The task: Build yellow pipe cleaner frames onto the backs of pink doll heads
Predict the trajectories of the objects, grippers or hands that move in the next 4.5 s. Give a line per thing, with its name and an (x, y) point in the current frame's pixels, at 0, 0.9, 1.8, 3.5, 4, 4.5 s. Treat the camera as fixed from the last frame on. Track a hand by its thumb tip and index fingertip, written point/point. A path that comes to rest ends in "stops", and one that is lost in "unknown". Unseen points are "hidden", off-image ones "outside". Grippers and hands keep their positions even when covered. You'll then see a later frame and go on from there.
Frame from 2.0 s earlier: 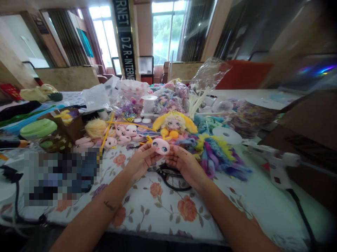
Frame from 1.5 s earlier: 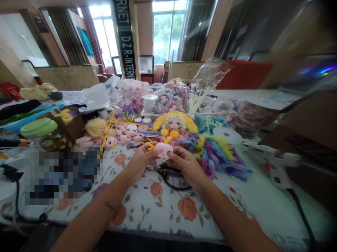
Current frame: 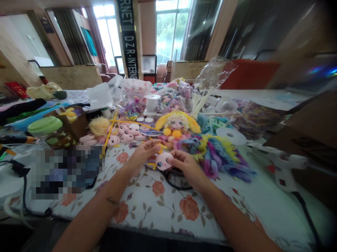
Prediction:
pink doll head: (164, 161) (135, 131) (152, 146) (162, 160) (155, 140) (155, 139)
left hand: (161, 148)/(163, 143) (135, 131)/(130, 132) (149, 147)/(149, 146) (162, 161)/(161, 162) (150, 137)/(150, 140) (153, 139)/(153, 139)
right hand: (166, 157)/(168, 159) (166, 151)/(164, 151) unknown

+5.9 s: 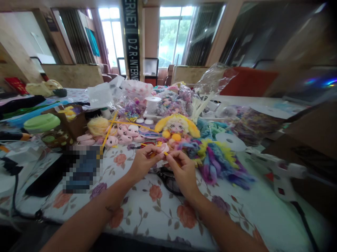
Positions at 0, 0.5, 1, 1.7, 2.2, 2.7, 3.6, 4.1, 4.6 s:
pink doll head: (163, 148) (160, 147) (160, 146) (157, 148) (156, 149) (157, 149) (153, 146) (142, 140) (159, 147)
short yellow pipe cleaner: hidden hidden hidden hidden hidden hidden hidden (138, 148) (151, 149)
left hand: (163, 154)/(162, 155) (163, 155)/(162, 154) (163, 155)/(163, 155) (161, 157)/(164, 156) (161, 159)/(165, 159) (161, 160)/(167, 160) (158, 155)/(161, 154) (148, 144)/(148, 147) (158, 151)/(157, 151)

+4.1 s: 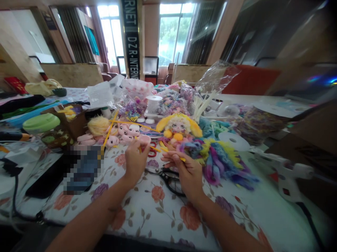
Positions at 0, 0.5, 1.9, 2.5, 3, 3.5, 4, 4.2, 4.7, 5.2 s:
pink doll head: (143, 141) (161, 147) (159, 148) (152, 145) (153, 147) (155, 148) stops
short yellow pipe cleaner: (140, 148) (153, 149) hidden (140, 139) (141, 142) (143, 144) (142, 140) stops
short yellow pipe cleaner: (170, 152) (168, 151) (168, 156) (164, 151) (165, 153) (167, 155) (165, 152) (167, 154) (169, 162) (166, 155)
left hand: (150, 145)/(150, 148) (160, 152)/(159, 152) (163, 158)/(167, 160) (158, 152)/(160, 151) (159, 155)/(162, 154) (161, 158)/(164, 157) (160, 156)/(162, 155) (161, 157)/(164, 156) stops
right hand: (173, 154)/(167, 154) (167, 155)/(167, 156) (168, 156)/(165, 160) (165, 155)/(165, 154) (167, 155)/(168, 158) (167, 156)/(168, 158) (167, 154)/(166, 157) (168, 154)/(167, 158) (166, 155)/(168, 161) (167, 155)/(166, 158)

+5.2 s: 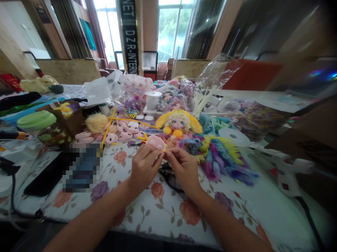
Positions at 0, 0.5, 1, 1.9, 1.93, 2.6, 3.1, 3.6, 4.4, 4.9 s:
pink doll head: (156, 143) (158, 146) (157, 142) (166, 152) (166, 152) (166, 152) (165, 149) (166, 152) (162, 149) (160, 153)
short yellow pipe cleaner: (143, 138) (145, 141) (146, 135) hidden hidden hidden (160, 140) (163, 142) (158, 141) hidden
short yellow pipe cleaner: (165, 151) (167, 154) (167, 157) (168, 170) (168, 170) (172, 168) (169, 162) (170, 168) (166, 161) (166, 159)
left hand: (161, 154)/(163, 153) (162, 156)/(167, 155) (160, 153)/(164, 153) (168, 162)/(171, 167) (168, 162)/(171, 167) (169, 163)/(172, 168) (167, 159)/(169, 160) (169, 161)/(170, 164) (167, 158)/(167, 156) (166, 160)/(166, 160)
right hand: (166, 152)/(165, 154) (166, 153)/(166, 156) (170, 149)/(167, 151) (169, 154)/(174, 162) (169, 154)/(174, 162) (169, 152)/(170, 159) (170, 151)/(168, 153) (169, 153)/(169, 158) (172, 154)/(170, 158) (167, 161)/(164, 160)

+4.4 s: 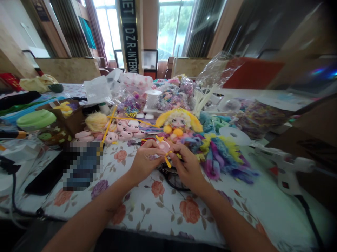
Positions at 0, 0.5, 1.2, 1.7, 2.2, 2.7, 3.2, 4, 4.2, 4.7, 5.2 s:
pink doll head: (162, 148) (160, 151) (161, 150) (162, 149) (163, 148) (158, 145) (159, 147) (158, 148) (159, 153) (160, 157) (160, 156)
short yellow pipe cleaner: (158, 139) hidden hidden hidden (158, 139) (151, 136) (153, 137) (154, 142) (154, 143) (155, 146) (153, 148)
short yellow pipe cleaner: (166, 160) (166, 158) (161, 154) (166, 155) (171, 157) (165, 157) (164, 156) (165, 151) (164, 155) (169, 147) (169, 148)
left hand: (167, 157)/(168, 154) (166, 159)/(166, 159) (159, 153)/(161, 159) (162, 154)/(161, 160) (168, 161)/(167, 163) (160, 154)/(165, 156) (162, 153)/(164, 156) (161, 151)/(162, 152) (166, 156)/(165, 155) (165, 159)/(160, 134) (166, 160)/(162, 137)
right hand: (172, 152)/(170, 157) (167, 159)/(164, 158) (165, 158)/(162, 159) (168, 159)/(166, 164) (169, 158)/(168, 162) (166, 154)/(168, 159) (167, 155)/(164, 158) (168, 152)/(167, 151) (169, 154)/(165, 158) (168, 152)/(171, 157) (167, 155)/(167, 157)

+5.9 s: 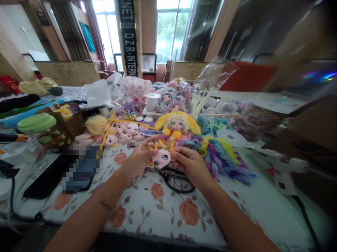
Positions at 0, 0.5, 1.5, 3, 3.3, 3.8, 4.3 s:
pink doll head: (161, 159) (157, 160) (158, 159) (166, 168) (165, 171) (166, 167) (165, 174)
short yellow pipe cleaner: (155, 150) (151, 153) (150, 157) (158, 165) (155, 168) (157, 165) (153, 175)
short yellow pipe cleaner: (172, 148) (166, 151) (166, 150) (170, 181) (169, 181) (166, 180) (165, 189)
left hand: (160, 151)/(158, 137) (164, 159)/(163, 149) (164, 156)/(161, 149) (163, 151)/(163, 155) (163, 152)/(162, 158) (161, 149)/(164, 152) (165, 153)/(164, 155)
right hand: (171, 152)/(171, 156) (166, 156)/(168, 155) (171, 151)/(173, 155) (162, 163)/(161, 164) (161, 161)/(162, 166) (163, 156)/(164, 162) (161, 160)/(164, 164)

